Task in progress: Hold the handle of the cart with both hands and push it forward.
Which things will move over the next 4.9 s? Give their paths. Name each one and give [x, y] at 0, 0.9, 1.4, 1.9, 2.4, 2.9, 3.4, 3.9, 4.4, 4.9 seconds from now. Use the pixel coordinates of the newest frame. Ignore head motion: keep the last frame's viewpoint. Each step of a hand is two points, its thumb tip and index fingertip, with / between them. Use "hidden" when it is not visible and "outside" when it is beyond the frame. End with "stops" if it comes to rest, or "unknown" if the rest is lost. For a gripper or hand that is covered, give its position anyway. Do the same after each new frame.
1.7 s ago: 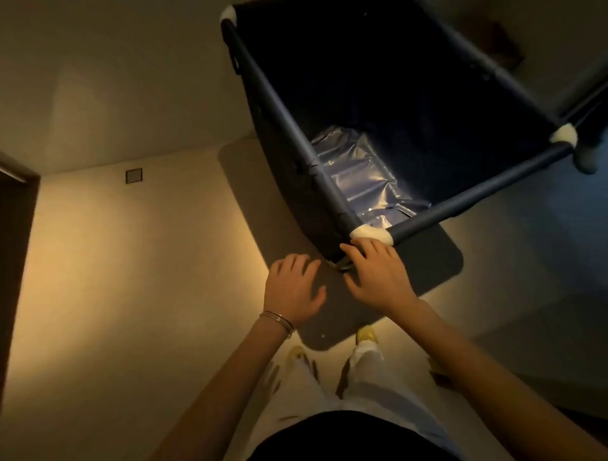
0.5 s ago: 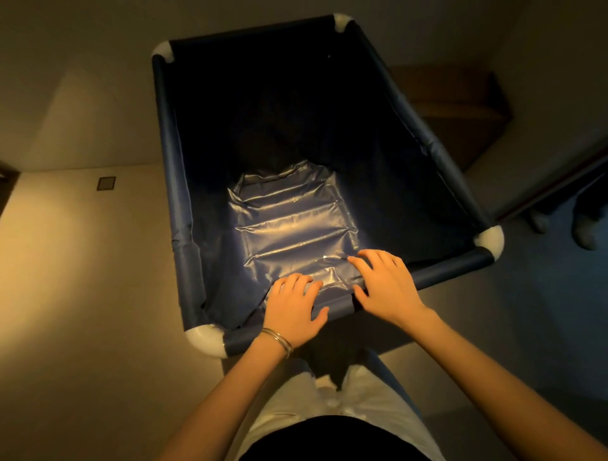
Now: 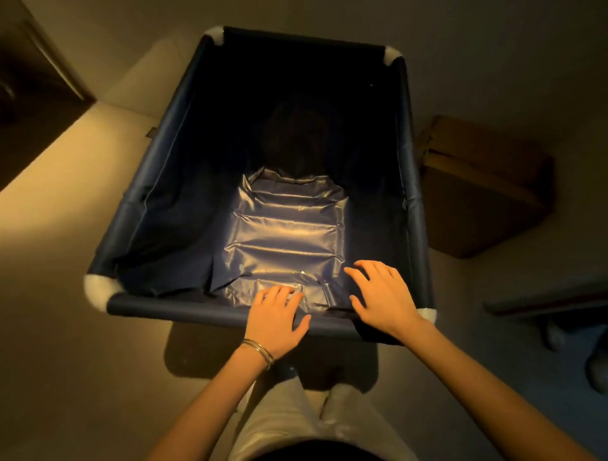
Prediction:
navy fabric laundry cart with white corners: [280, 181] [280, 181] [280, 181] [286, 195] [286, 182] [291, 188] [286, 200] [263, 179] [233, 176] [204, 174]
left hand: [308, 316]/[300, 300] [404, 293]/[383, 286] [454, 249]/[424, 247] [429, 208]/[404, 197] [424, 197]/[403, 208] [426, 219]/[404, 226] [423, 213]/[401, 223] [395, 160]/[379, 172] [360, 123]/[349, 136] [321, 99]/[313, 114]
right hand: [352, 301]/[350, 273] [438, 245]/[425, 224] [462, 203]/[445, 185] [426, 176]/[409, 166] [414, 169]/[401, 162] [419, 187]/[404, 179] [415, 181]/[396, 176] [384, 133]/[364, 136] [350, 95]/[326, 107] [307, 73]/[288, 86]

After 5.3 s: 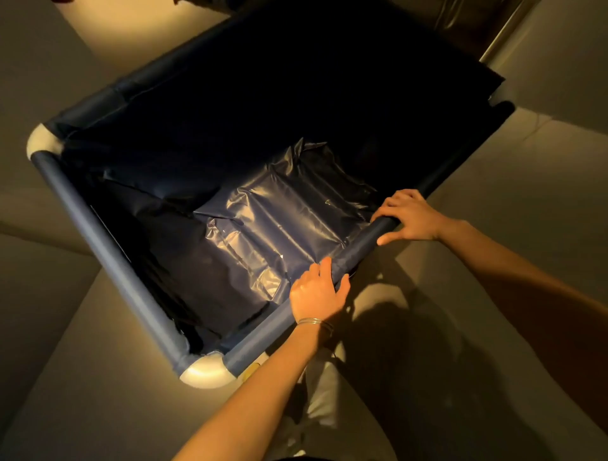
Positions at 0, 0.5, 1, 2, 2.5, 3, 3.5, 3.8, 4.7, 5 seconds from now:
navy fabric laundry cart with white corners: [266, 162] [258, 149] [174, 160] [114, 165] [4, 269] outside [79, 173] [124, 126] [221, 15] outside
left hand: [345, 279]/[329, 268] [296, 285]/[299, 259] [113, 286]/[139, 261] [45, 259]/[68, 240] outside outside [36, 296]/[47, 274] [77, 245]/[93, 220] [194, 118]/[189, 115] [218, 92]/[208, 90]
right hand: [375, 242]/[373, 223] [350, 242]/[364, 223] [152, 300]/[189, 273] [71, 299]/[128, 308] outside/[31, 397] outside/[19, 419] [59, 315]/[117, 322] [112, 264]/[149, 255] [229, 132]/[241, 116] [250, 95]/[265, 87]

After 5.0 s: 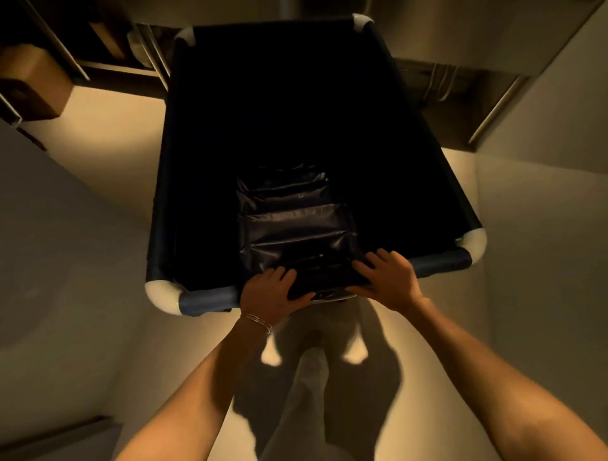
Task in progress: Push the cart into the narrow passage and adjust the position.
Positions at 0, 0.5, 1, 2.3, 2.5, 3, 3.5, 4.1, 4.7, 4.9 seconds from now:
navy fabric laundry cart with white corners: [296, 163] [266, 102] [250, 98] [375, 156] [357, 138] [290, 89] [235, 55] [164, 27] [105, 22] [118, 27]
left hand: [310, 288]/[289, 278] [304, 198]/[282, 201] [317, 178]/[296, 185] [440, 262]/[401, 272] [416, 239]/[381, 251] [348, 179]/[325, 188] [293, 131]/[274, 141] [229, 86]/[216, 100] [189, 64]/[177, 79] [202, 64]/[190, 80]
right hand: [348, 282]/[358, 261] [335, 192]/[339, 179] [341, 167]/[339, 156] [455, 249]/[444, 231] [430, 232]/[423, 215] [368, 171]/[363, 155] [311, 115]/[307, 112] [244, 74]/[241, 74] [197, 50]/[195, 54] [209, 50]/[206, 55]

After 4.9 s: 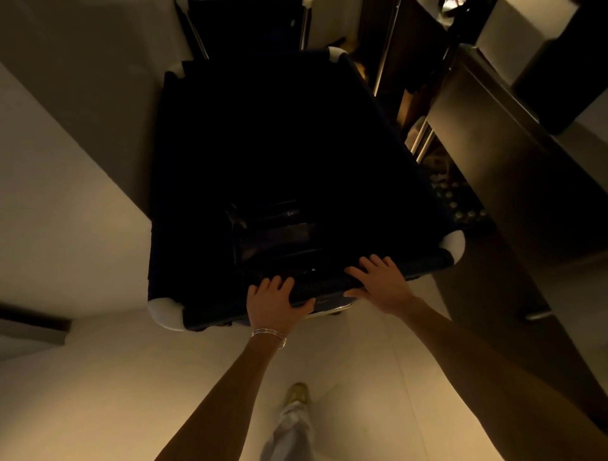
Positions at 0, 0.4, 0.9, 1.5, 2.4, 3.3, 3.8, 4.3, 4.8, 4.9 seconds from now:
navy fabric laundry cart with white corners: [283, 185] [290, 227] [308, 279] [292, 230] [273, 148] [266, 102] [266, 101] [259, 99] stops
left hand: [310, 298]/[287, 290] [348, 398]/[315, 383] outside [346, 400]/[315, 387] [287, 218]/[268, 221] [265, 137]/[252, 134] [257, 141]/[247, 131] [247, 145]/[238, 136] [248, 144]/[239, 133] [246, 152]/[237, 141]
right hand: [346, 289]/[353, 276] [384, 382]/[388, 354] outside/[434, 456] [383, 381]/[389, 361] [310, 204]/[316, 198] [290, 139]/[295, 128] [289, 145]/[292, 132] [276, 132]/[284, 132] stops

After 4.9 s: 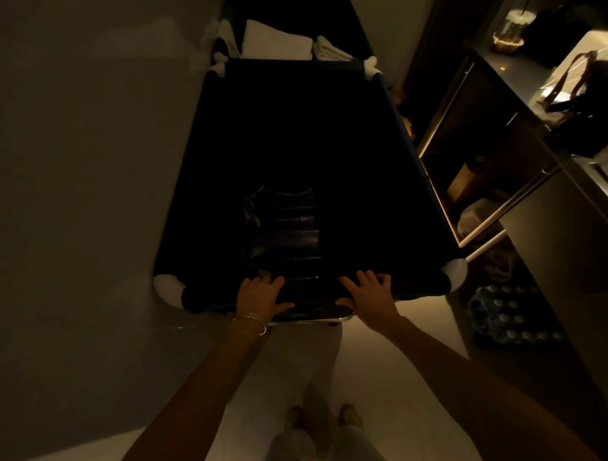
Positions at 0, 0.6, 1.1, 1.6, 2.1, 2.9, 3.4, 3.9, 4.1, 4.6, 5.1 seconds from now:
navy fabric laundry cart with white corners: [302, 186] [301, 191] [301, 191] [301, 191] [301, 191] [301, 191] [301, 191] [303, 196] [305, 196] [311, 202] [321, 213]
left hand: [291, 316]/[277, 290] [293, 299]/[281, 267] [306, 297]/[286, 246] outside/[314, 405] outside/[305, 395] [355, 321]/[339, 287] [363, 310]/[346, 283] [352, 304]/[342, 292] [355, 298]/[342, 289] [353, 296]/[341, 285] [351, 287]/[336, 262]
right hand: [338, 298]/[345, 284] [331, 289]/[341, 257] [375, 294]/[387, 243] outside/[533, 396] [458, 451]/[476, 389] [398, 308]/[396, 271] [394, 305]/[382, 275] [385, 298]/[384, 279] [384, 294]/[382, 275] [383, 290]/[384, 284] [385, 287]/[385, 258]

